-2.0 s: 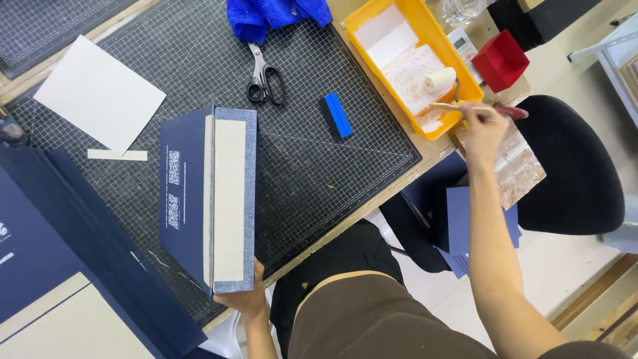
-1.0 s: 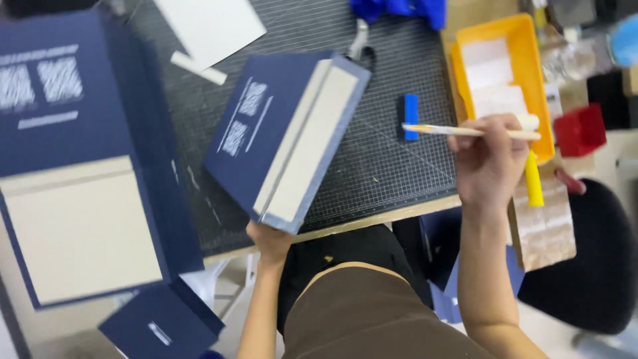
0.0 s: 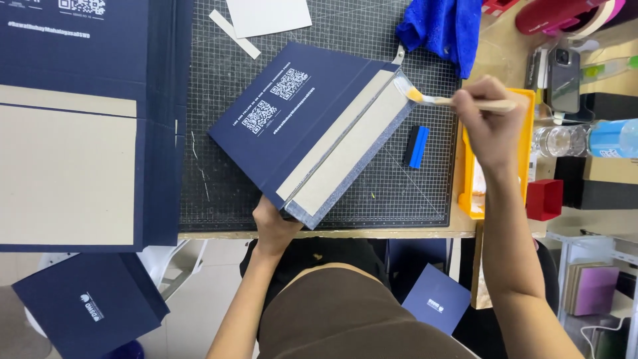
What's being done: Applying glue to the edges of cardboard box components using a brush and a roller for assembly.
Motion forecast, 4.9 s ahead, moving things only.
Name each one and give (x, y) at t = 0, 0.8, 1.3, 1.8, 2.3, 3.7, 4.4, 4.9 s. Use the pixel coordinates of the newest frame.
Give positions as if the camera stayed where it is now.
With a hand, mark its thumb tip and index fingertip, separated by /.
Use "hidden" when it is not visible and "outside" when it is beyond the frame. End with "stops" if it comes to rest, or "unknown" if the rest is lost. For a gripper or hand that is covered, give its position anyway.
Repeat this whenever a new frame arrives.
wooden-handled glue brush: (459, 102) (456, 107) (433, 147) (456, 127) (450, 110) (410, 125) (452, 84) (475, 111)
right hand: (456, 92)/(460, 106) (455, 94)/(453, 104) (428, 138)/(428, 146) (461, 120)/(448, 126) (451, 100)/(444, 109) (405, 114)/(402, 125) (451, 79)/(452, 82) (476, 99)/(474, 105)

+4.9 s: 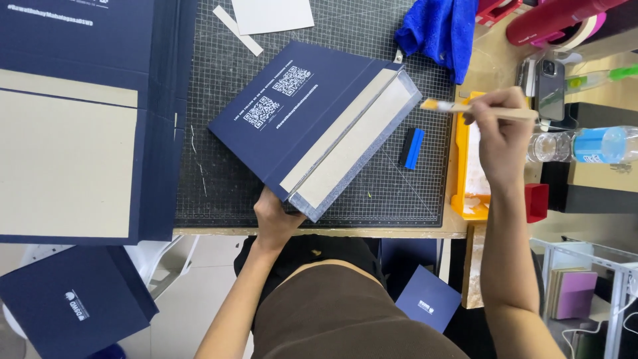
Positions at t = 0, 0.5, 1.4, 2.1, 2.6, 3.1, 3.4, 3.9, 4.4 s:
wooden-handled glue brush: (477, 110) (452, 130) (426, 98) (505, 211) (493, 200) (492, 199) (489, 207) (499, 188) (329, 236)
left hand: (314, 194)/(294, 179) (314, 195)/(294, 179) (315, 198)/(293, 184) (300, 198)/(287, 183) (304, 196)/(291, 179) (305, 195)/(289, 176) (307, 195)/(289, 176) (312, 205)/(287, 180) (320, 204)/(293, 182)
right hand: (478, 99)/(476, 104) (450, 125)/(442, 136) (422, 100)/(417, 105) (505, 208)/(504, 209) (486, 197)/(486, 202) (480, 198)/(486, 205) (477, 207)/(485, 215) (507, 176)/(497, 192) (320, 237)/(323, 233)

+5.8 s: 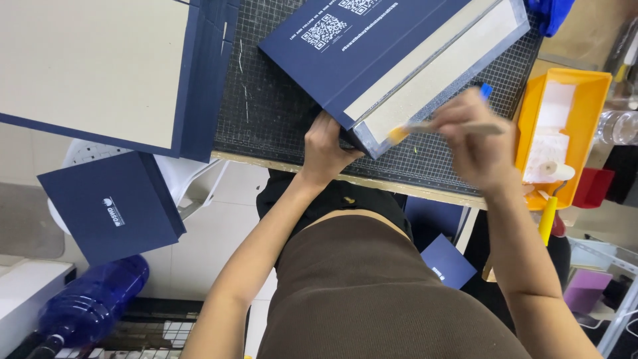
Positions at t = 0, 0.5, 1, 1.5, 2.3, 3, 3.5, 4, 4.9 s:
wooden-handled glue brush: (445, 129) (480, 105) (419, 142) (436, 100) (598, 202) (566, 195) (561, 192) (637, 184) (521, 48)
left hand: (370, 137)/(350, 118) (374, 139)/(351, 119) (376, 139)/(350, 116) (373, 143)/(346, 105) (354, 142)/(332, 118) (363, 136)/(356, 117) (351, 142)/(333, 116) (362, 139)/(344, 113) (374, 141)/(351, 106)
right hand: (447, 125)/(436, 128) (482, 98)/(462, 96) (414, 144)/(405, 144) (441, 89)/(425, 100) (586, 188)/(592, 195) (553, 185)/(559, 189) (549, 185)/(553, 188) outside (503, 42)/(512, 41)

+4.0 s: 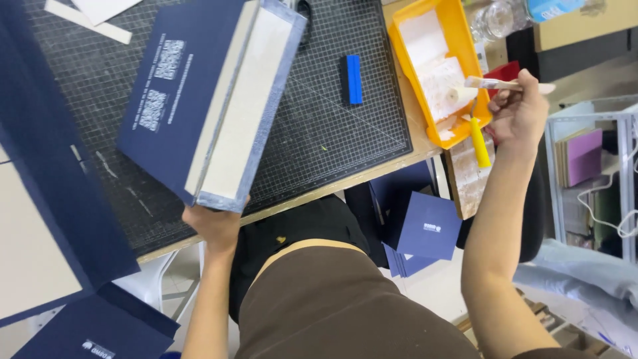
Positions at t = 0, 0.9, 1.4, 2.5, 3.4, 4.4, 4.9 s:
navy cardboard box with QR codes: (212, 100) (195, 108) (192, 109) (199, 108) (200, 108) (213, 108) (215, 109)
wooden-handled glue brush: (506, 86) (269, 65) (234, 198) (300, 42) (282, 23) (464, 129) (463, 124)
right hand: (519, 73)/(516, 89) (253, 66)/(257, 63) (213, 211)/(213, 202) (283, 31)/(289, 42) (270, 13)/(275, 26) (451, 125)/(456, 134) (450, 123)/(456, 128)

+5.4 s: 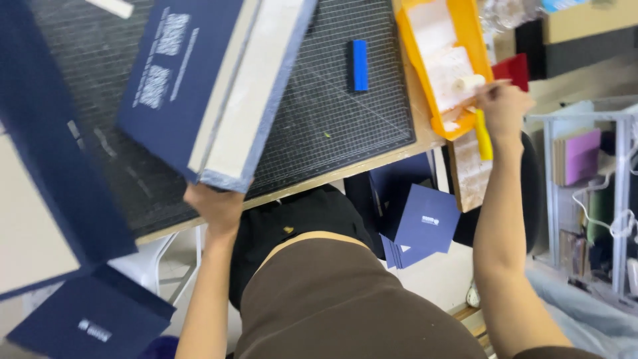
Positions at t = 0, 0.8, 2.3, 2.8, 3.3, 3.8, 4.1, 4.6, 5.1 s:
navy cardboard box with QR codes: (217, 82) (214, 80) (211, 76) (212, 73) (215, 78) (216, 76) (215, 75) (217, 75) (221, 69)
wooden-handled glue brush: (480, 97) (344, 43) outside (334, 42) (333, 108) (347, 70) (331, 109) (307, 157) (344, 148)
left hand: (248, 170)/(205, 156) (245, 164)/(197, 147) (241, 164)/(195, 147) (242, 162)/(193, 145) (237, 162)/(193, 142) (237, 162)/(193, 141) (237, 161)/(194, 142) (237, 161)/(193, 141) (248, 162)/(215, 169)
right hand: (482, 87)/(487, 96) (324, 39)/(331, 38) outside (323, 43)/(317, 48) (320, 110)/(317, 115) (339, 67)/(332, 61) (318, 103)/(312, 114) (291, 158)/(288, 158) (360, 143)/(355, 143)

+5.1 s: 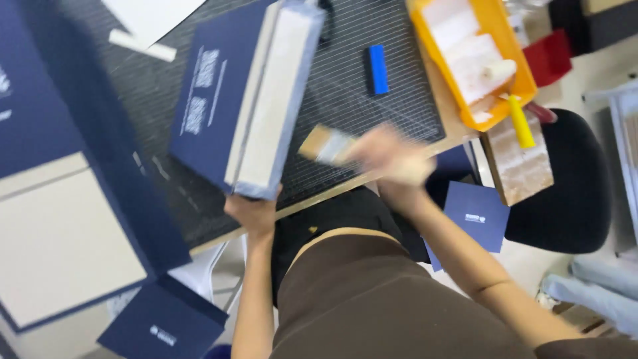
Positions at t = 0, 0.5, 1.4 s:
navy cardboard box with QR codes: (247, 98) (248, 101) (252, 115)
wooden-handled glue brush: (361, 156) (491, 118) (483, 124)
left hand: (277, 177)/(249, 186) (276, 181)/(247, 178) (285, 189)/(254, 184)
right hand: (373, 150)/(369, 150) (485, 114)/(495, 110) outside

